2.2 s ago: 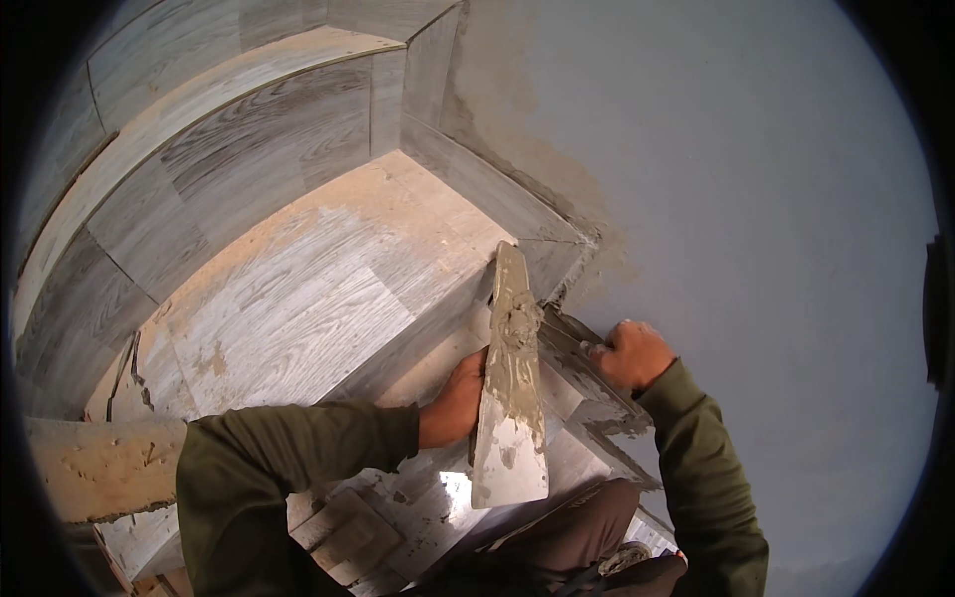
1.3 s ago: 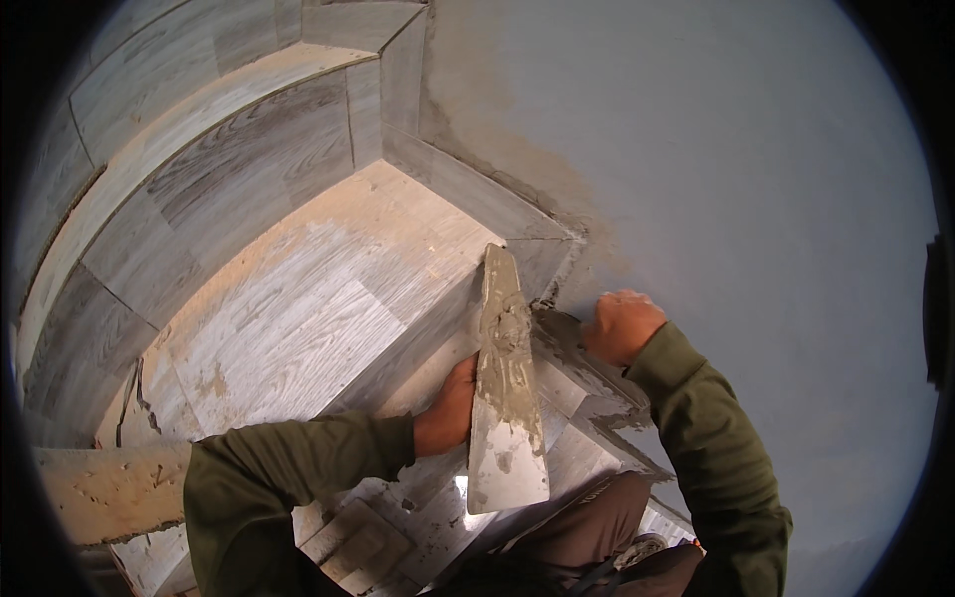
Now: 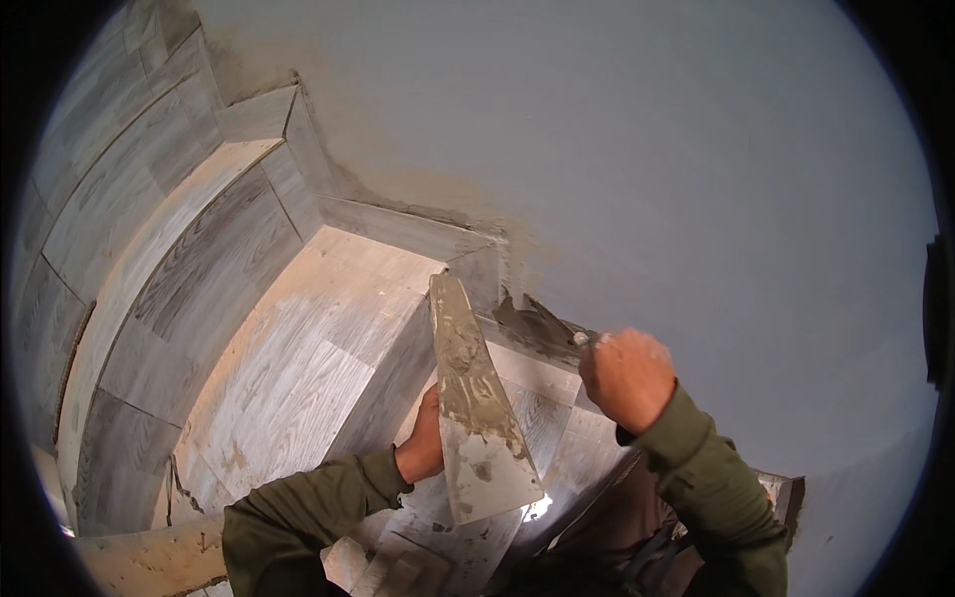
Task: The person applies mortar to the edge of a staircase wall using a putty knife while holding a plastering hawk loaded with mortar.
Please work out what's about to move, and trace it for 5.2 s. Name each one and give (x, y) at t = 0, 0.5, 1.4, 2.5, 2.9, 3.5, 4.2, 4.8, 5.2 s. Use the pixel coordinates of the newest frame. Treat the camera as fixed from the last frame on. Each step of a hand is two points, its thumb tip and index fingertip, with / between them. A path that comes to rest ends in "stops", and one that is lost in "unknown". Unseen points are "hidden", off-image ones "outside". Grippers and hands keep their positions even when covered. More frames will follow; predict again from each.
tapered metal plastering hawk with mortar: (475, 403) (472, 402) (461, 403) (481, 400) (481, 394) (480, 394) (464, 404) (452, 402) (469, 391)
putty knife with red-tipped handle: (560, 334) (539, 366) (526, 365) (552, 370) (533, 341) (563, 347) (552, 360) (646, 402) (594, 392)
left hand: (470, 395)/(485, 386) (467, 395)/(481, 388) (437, 381)/(480, 387) (470, 392)/(488, 385) (481, 392)/(490, 378) (476, 392)/(487, 379) (456, 394)/(476, 388) (435, 383)/(472, 390) (475, 403)/(480, 386)
right hand: (590, 351)/(602, 362) (555, 385)/(572, 385) (542, 389)/(555, 390) (574, 392)/(587, 390) (552, 349)/(573, 347) (578, 357)/(603, 365) (569, 386)/(581, 392) (658, 435)/(663, 431) (622, 436)/(637, 416)

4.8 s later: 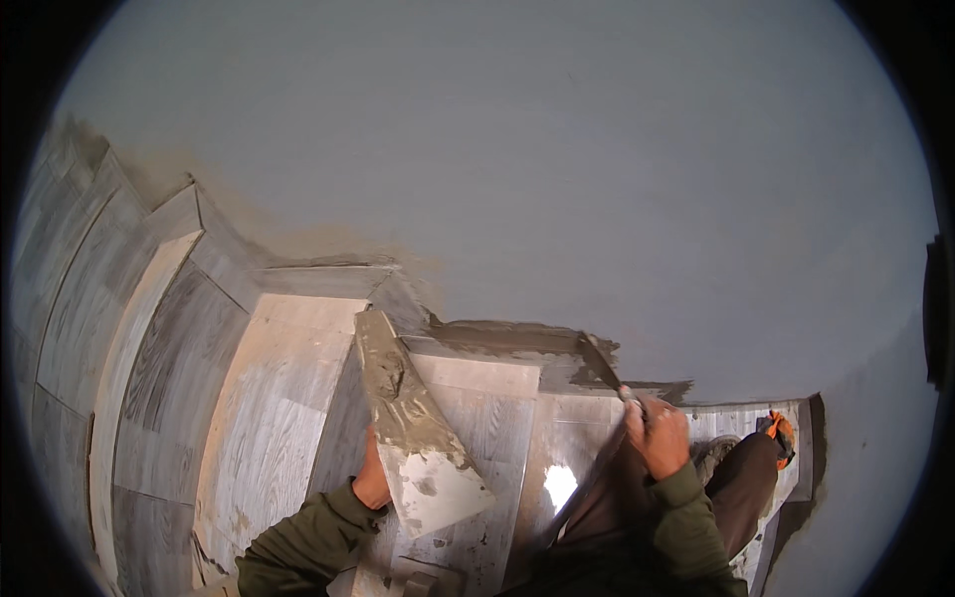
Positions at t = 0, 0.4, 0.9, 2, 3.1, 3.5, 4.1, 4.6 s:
tapered metal plastering hawk with mortar: (410, 425) (420, 412) (433, 431) (435, 445) (432, 419) (432, 416) (421, 419) (418, 422)
putty knife with red-tipped handle: (610, 378) (538, 385) (495, 344) (507, 393) (479, 342) (507, 341) (461, 354) (511, 358)
left hand: (390, 411)/(426, 409) (429, 422)/(429, 404) (410, 417)/(448, 422) (416, 432)/(448, 423) (401, 406)/(437, 398) (400, 406)/(440, 399) (394, 413)/(435, 414) (390, 413)/(437, 416)
right hand: (631, 408)/(637, 402) (579, 422)/(589, 399) (538, 377)/(537, 344) (556, 413)/(550, 386) (506, 350)/(516, 356) (535, 353)/(549, 359) (480, 376)/(489, 371) (532, 388)/(535, 379)

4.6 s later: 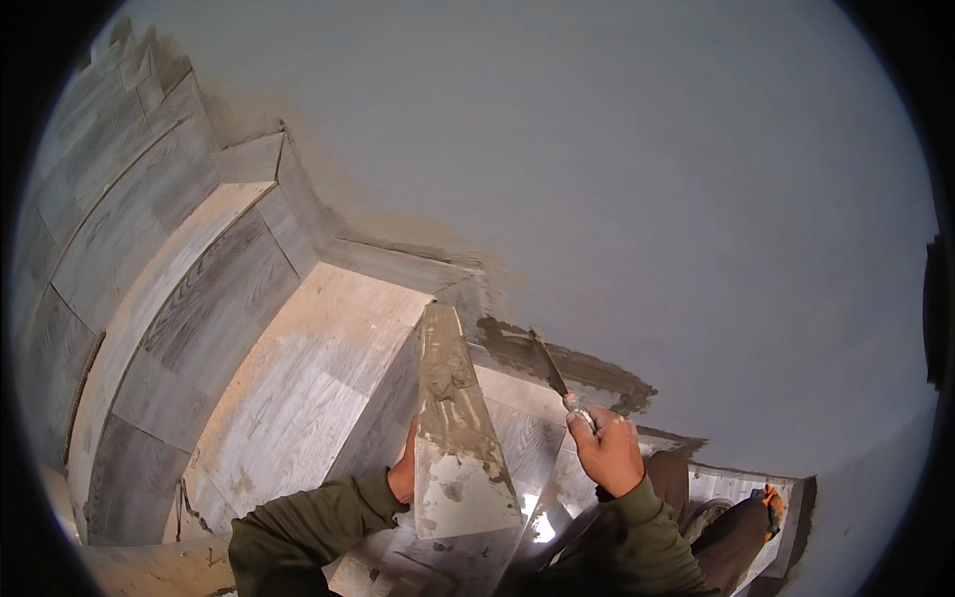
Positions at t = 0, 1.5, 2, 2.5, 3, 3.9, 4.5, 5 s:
putty knife with red-tipped handle: (560, 385) (529, 352) (521, 336) (555, 352) (526, 339) (514, 365) (506, 371) (562, 396)
right hand: (574, 417)/(577, 409) (554, 376)/(558, 378) (553, 355)/(560, 355) (581, 374)/(588, 379) (551, 359)/(558, 360) (529, 393)/(537, 391) (521, 400)/(529, 396) (582, 432)/(591, 415)

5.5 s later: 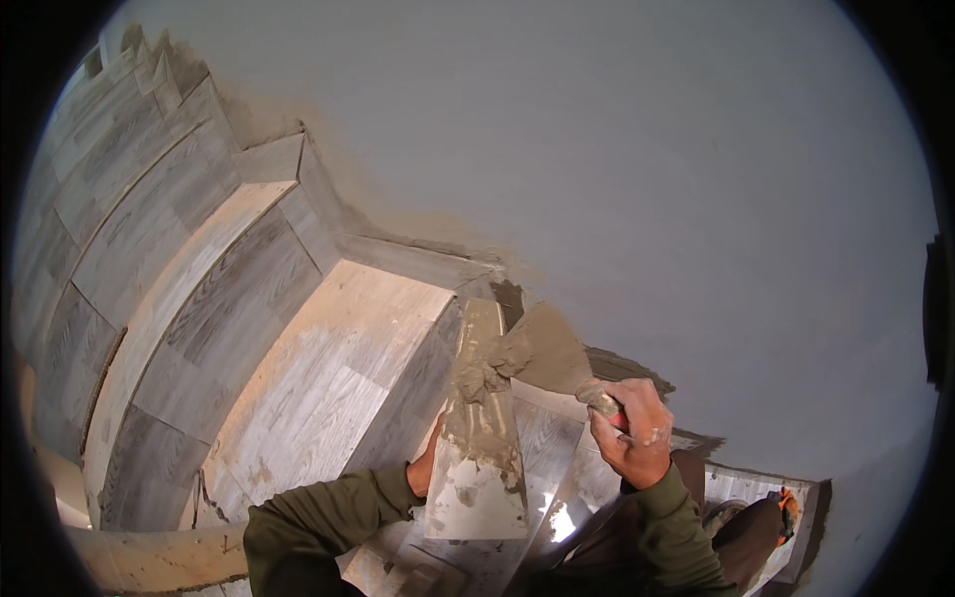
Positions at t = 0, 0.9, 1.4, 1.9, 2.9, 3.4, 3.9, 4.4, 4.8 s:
tapered metal plastering hawk with mortar: (479, 422) (488, 422) (490, 422) (492, 421) (492, 420) (498, 422) (509, 422) stops
putty knife with red-tipped handle: (567, 372) (564, 357) (544, 322) (539, 336) (555, 323) (565, 313) (531, 295) (557, 278) (526, 276)
left hand: (455, 411)/(495, 426) (460, 406)/(501, 415) (465, 407)/(505, 412) (465, 406)/(504, 411) (465, 406)/(505, 412) (472, 400)/(505, 404) (502, 426)/(509, 396) (487, 398)/(515, 398) (488, 401)/(511, 395)
right hand: (599, 413)/(612, 386) (596, 384)/(592, 391) (578, 334)/(590, 367) (568, 352)/(583, 375) (583, 344)/(594, 378) (611, 325)/(620, 343) (559, 293)/(587, 299) (593, 270)/(619, 279) (553, 255)/(584, 256)

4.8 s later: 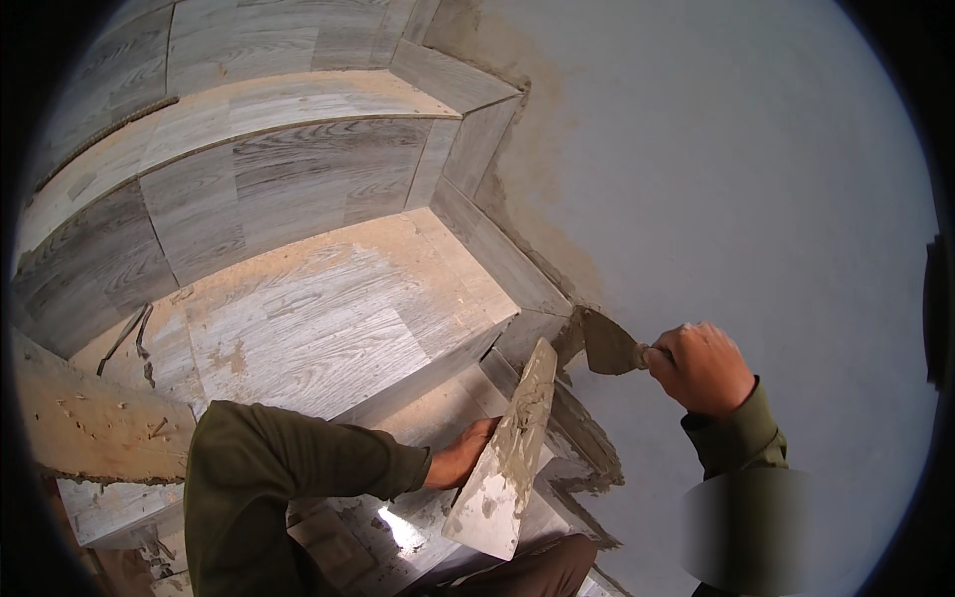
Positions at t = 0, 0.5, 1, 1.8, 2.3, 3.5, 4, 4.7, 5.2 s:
tapered metal plastering hawk with mortar: (510, 452) (514, 454) (509, 451) (452, 437) (432, 431) hidden hidden hidden hidden
putty knife with red-tipped handle: (624, 352) (609, 333) (633, 357) (546, 364) (569, 426) (557, 438) (529, 417) (527, 431) (553, 457)
left hand: (503, 424)/(516, 429) (514, 427)/(526, 433) (498, 436)/(510, 434) (430, 447)/(459, 483) (411, 438)/(440, 478) unknown
right hand: (658, 353)/(671, 366) (633, 329)/(652, 331) (657, 377)/(671, 385) (532, 402)/(549, 381) (561, 463)/(572, 442) (552, 475)/(564, 458) (525, 445)/(536, 431) (525, 469)/(536, 455) (553, 491)/(564, 478)

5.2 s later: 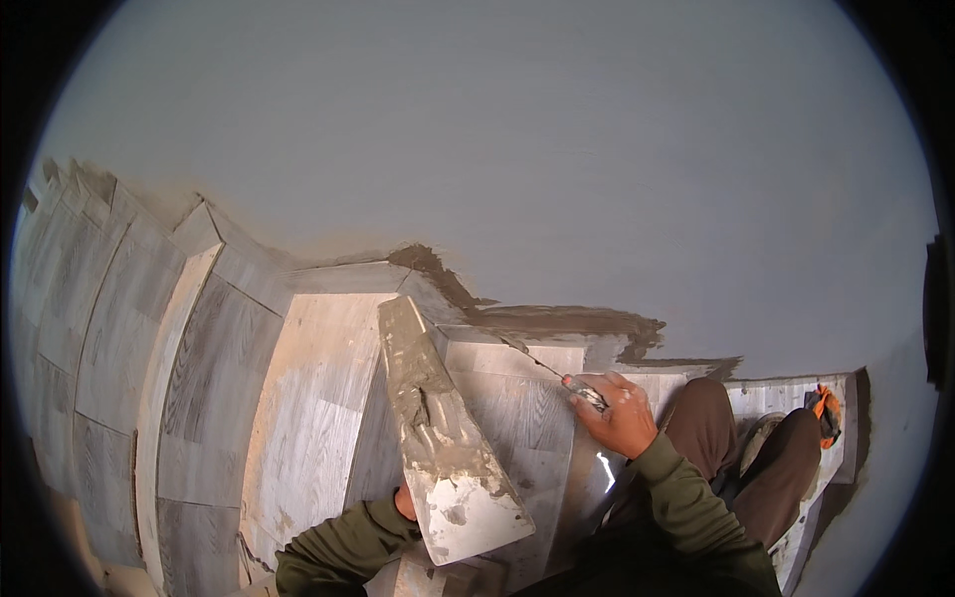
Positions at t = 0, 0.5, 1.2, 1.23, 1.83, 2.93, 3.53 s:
putty knife with red-tipped handle: (552, 372) (535, 375) (561, 424) (569, 422) (566, 435) (591, 383) (545, 343)
right hand: (581, 402)/(582, 380) (562, 406)/(555, 383) (605, 437)/(586, 416) (612, 436)/(597, 414) (601, 470)/(610, 453) (611, 415)/(612, 410) (568, 356)/(580, 368)

